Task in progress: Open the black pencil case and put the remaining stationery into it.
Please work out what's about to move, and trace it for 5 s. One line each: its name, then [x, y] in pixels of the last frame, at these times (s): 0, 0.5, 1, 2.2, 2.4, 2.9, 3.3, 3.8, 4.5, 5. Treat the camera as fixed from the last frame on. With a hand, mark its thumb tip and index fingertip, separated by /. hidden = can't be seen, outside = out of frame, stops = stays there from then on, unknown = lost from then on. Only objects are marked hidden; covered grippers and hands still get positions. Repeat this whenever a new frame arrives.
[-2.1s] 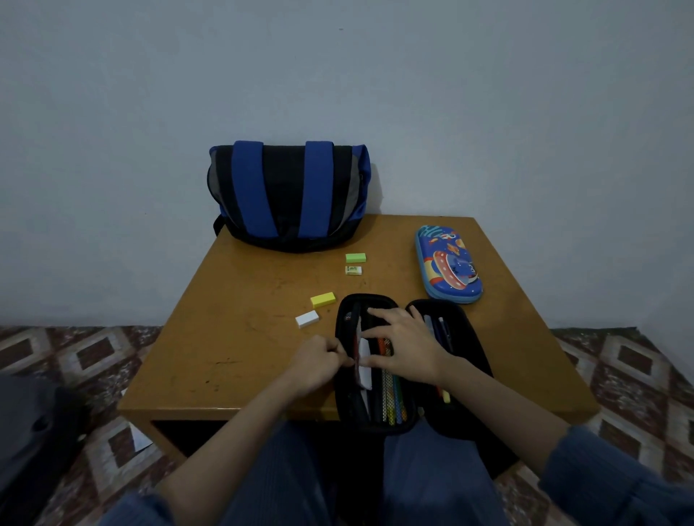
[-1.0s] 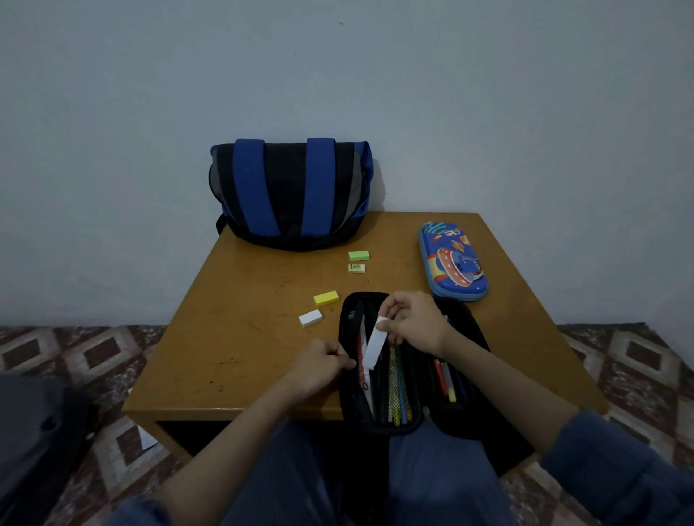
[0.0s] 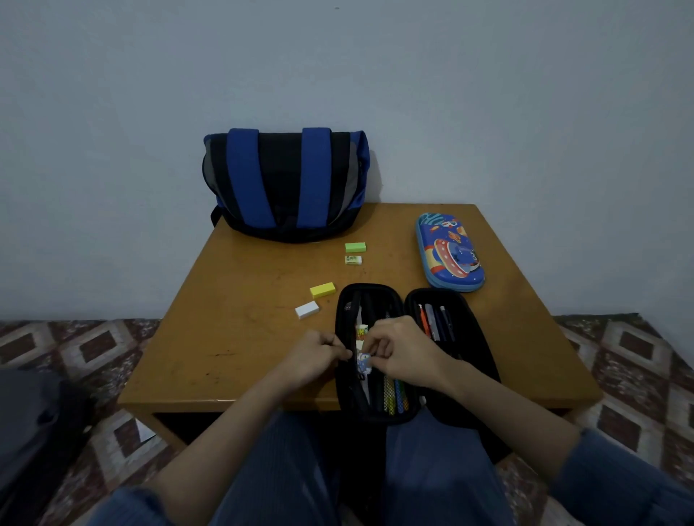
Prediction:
long white eraser with colorful print: [363, 351] [363, 356] [365, 370] stops
yellow eraser: [322, 290] [322, 290] [322, 290] [337, 266] [360, 280] [371, 311] [363, 332] [363, 342] stops
left hand: [350, 351]/[347, 358] [351, 351]/[347, 359] [336, 331]/[335, 345] [288, 334]/[265, 307] [291, 332]/[278, 311] [357, 347]/[349, 352] [350, 349]/[349, 357] [331, 339]/[337, 344] [267, 336]/[265, 314] [267, 336]/[265, 313]
right hand: [367, 356]/[363, 352] [354, 363]/[356, 328] [363, 347]/[362, 329] [332, 271]/[338, 263] [361, 283]/[361, 279] [375, 305]/[378, 299] [365, 318]/[363, 317] [363, 322]/[362, 327] [317, 302]/[307, 295] [306, 304]/[309, 293]

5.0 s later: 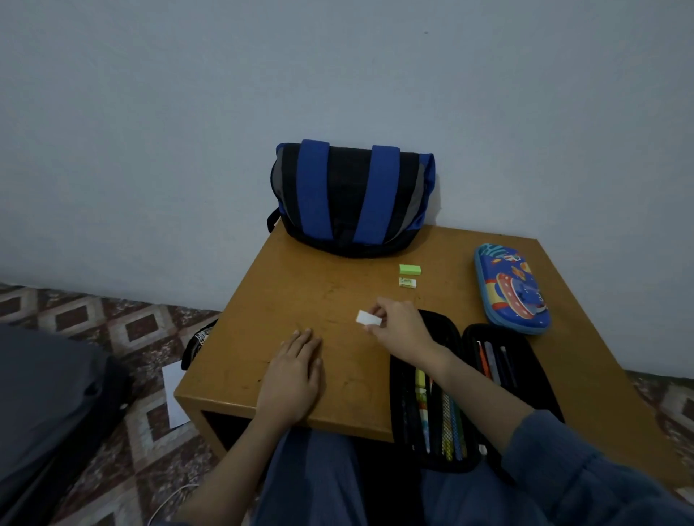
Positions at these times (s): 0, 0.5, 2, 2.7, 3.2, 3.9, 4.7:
plain white eraser: [369, 319] [435, 328] [415, 348] stops
green eraser: [410, 269] [410, 269] [410, 269] [412, 271] [430, 286] [425, 329] [418, 333]
left hand: [320, 351]/[319, 326] [365, 345]/[360, 346] [383, 329]/[376, 306] [379, 330]/[374, 305] [390, 321]/[383, 312] [408, 334]/[403, 341] [411, 344]/[418, 329]
right hand: [362, 324]/[366, 313] [435, 326]/[433, 313] [430, 287]/[426, 286] [418, 275]/[416, 266] [433, 291]/[435, 281] [429, 326]/[425, 321] [417, 342]/[428, 341]

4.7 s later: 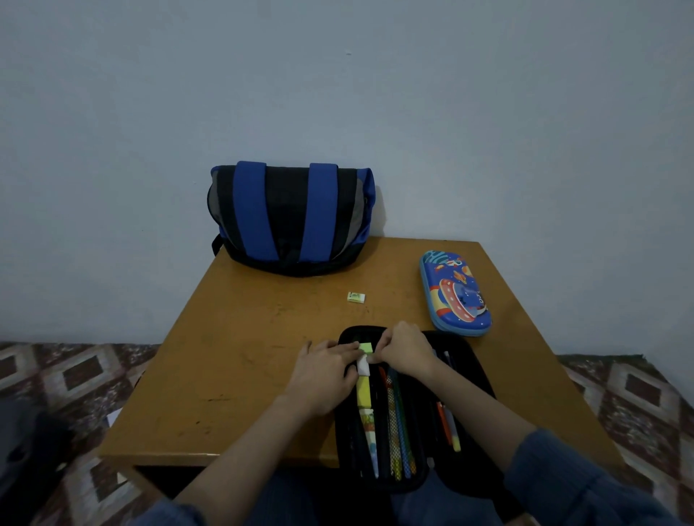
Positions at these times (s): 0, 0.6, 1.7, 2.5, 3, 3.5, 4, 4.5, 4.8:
black pencil case with space cartoon lid: [420, 411] [418, 411] [416, 411] [416, 411] [416, 411] [416, 411] [415, 405] [410, 397] [411, 396]
small eraser with green label: [356, 297] [356, 297] [356, 297] [353, 302] [360, 313] [374, 354] [383, 359] [361, 387] [358, 407]
left hand: [356, 362]/[365, 345] [352, 363]/[362, 346] [320, 360]/[313, 331] [315, 360]/[313, 329] [312, 356]/[308, 338] [330, 365]/[326, 380] [352, 381]/[349, 391] [346, 370]/[341, 386] [349, 372]/[344, 387]
right hand: [365, 358]/[376, 355] [360, 355]/[377, 346] [369, 348]/[361, 344] [357, 303]/[354, 298] [364, 310]/[359, 305] [377, 348]/[377, 349] [388, 350]/[387, 354] [364, 373]/[361, 378] [354, 396]/[349, 393]

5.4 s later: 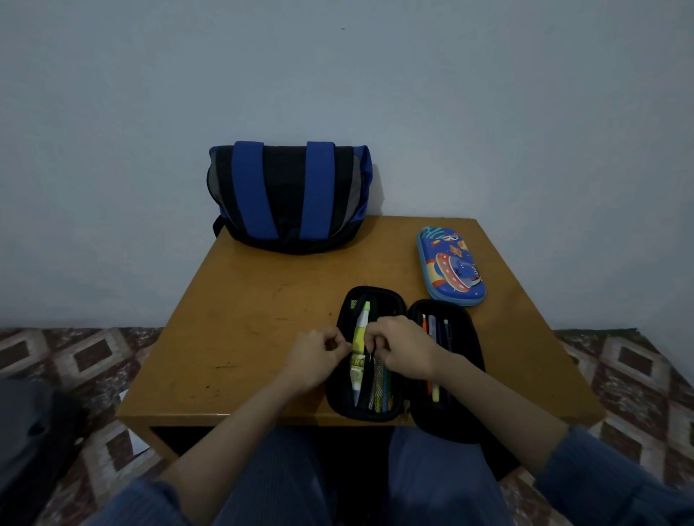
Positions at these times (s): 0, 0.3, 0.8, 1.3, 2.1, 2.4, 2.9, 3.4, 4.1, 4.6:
black pencil case with space cartoon lid: [407, 360] [406, 361] [405, 361] [405, 360] [373, 350] [371, 353] [366, 326] [398, 289] [403, 298] [386, 350]
left hand: [348, 340]/[343, 352] [355, 341]/[357, 345] [354, 349]/[361, 322] [351, 350]/[336, 308] [330, 318]/[340, 337] [361, 333]/[341, 331] [363, 317]/[339, 305] [375, 325]/[377, 334] [322, 311]/[324, 314] [322, 284]/[325, 286]
right hand: [379, 345]/[368, 351] [369, 358]/[359, 339] [369, 343]/[364, 314] [457, 324]/[471, 329] [401, 319]/[387, 308] [384, 335]/[376, 317] [386, 307]/[384, 309] [403, 283]/[410, 288] [413, 291]/[419, 291] [397, 325]/[379, 326]

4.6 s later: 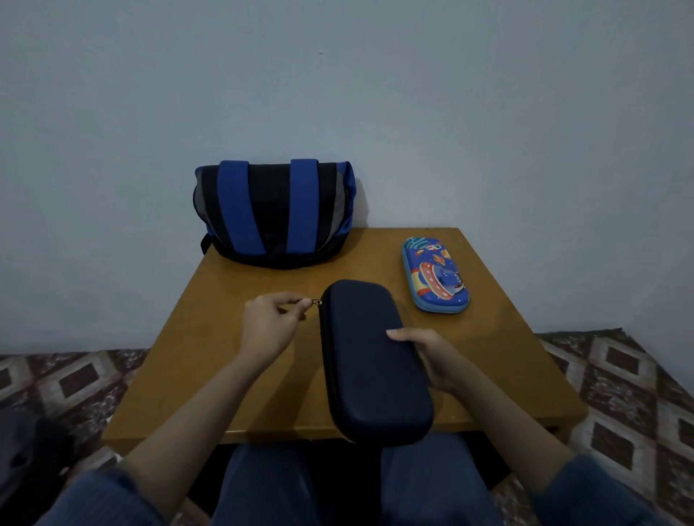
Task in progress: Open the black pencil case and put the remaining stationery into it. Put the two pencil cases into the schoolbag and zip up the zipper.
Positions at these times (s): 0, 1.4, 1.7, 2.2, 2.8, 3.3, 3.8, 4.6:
black pencil case with space cartoon lid: [373, 360] [378, 323] [386, 307] [351, 296] [441, 280] [507, 279] [476, 270] [470, 270]
left hand: [308, 297]/[311, 299] [306, 305]/[302, 306] [384, 367]/[370, 298] [339, 311]/[338, 306] [378, 310]/[365, 298] [381, 342]/[365, 313] stops
right hand: [381, 334]/[365, 336] [406, 308]/[412, 307] [391, 296]/[409, 287] [375, 313]/[393, 296] [457, 295]/[461, 302] [524, 285]/[529, 293] [494, 272]/[498, 280] [476, 275]/[497, 265]

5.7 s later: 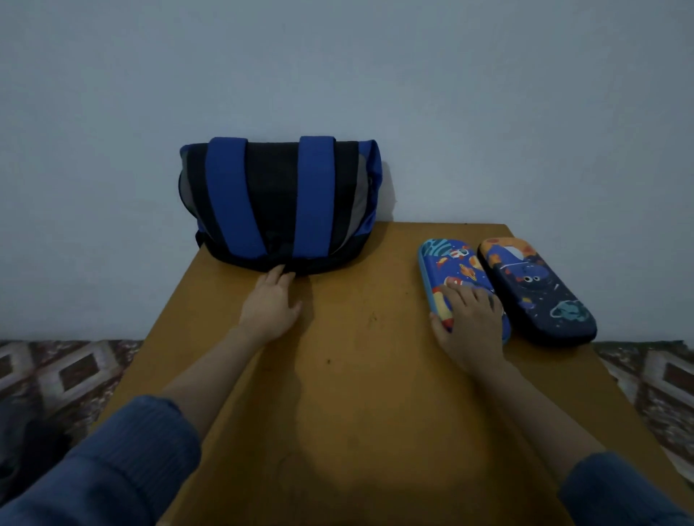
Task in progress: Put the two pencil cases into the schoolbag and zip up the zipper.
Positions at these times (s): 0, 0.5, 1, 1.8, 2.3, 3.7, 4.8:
blue, grey and black schoolbag: [280, 204] [278, 203] [267, 216] [242, 289] [259, 185] [318, 337] [305, 355]
left hand: [303, 295]/[292, 265] [298, 272]/[284, 228] [275, 274]/[268, 254] [275, 302]/[248, 248] [195, 321]/[144, 325] [133, 267]/[136, 271] [379, 356]/[364, 396]
right hand: [433, 320]/[443, 293] [431, 317]/[443, 295] [382, 311]/[399, 277] [320, 295]/[308, 264] [368, 177]/[366, 155] [479, 307]/[487, 309] [411, 425]/[412, 417]

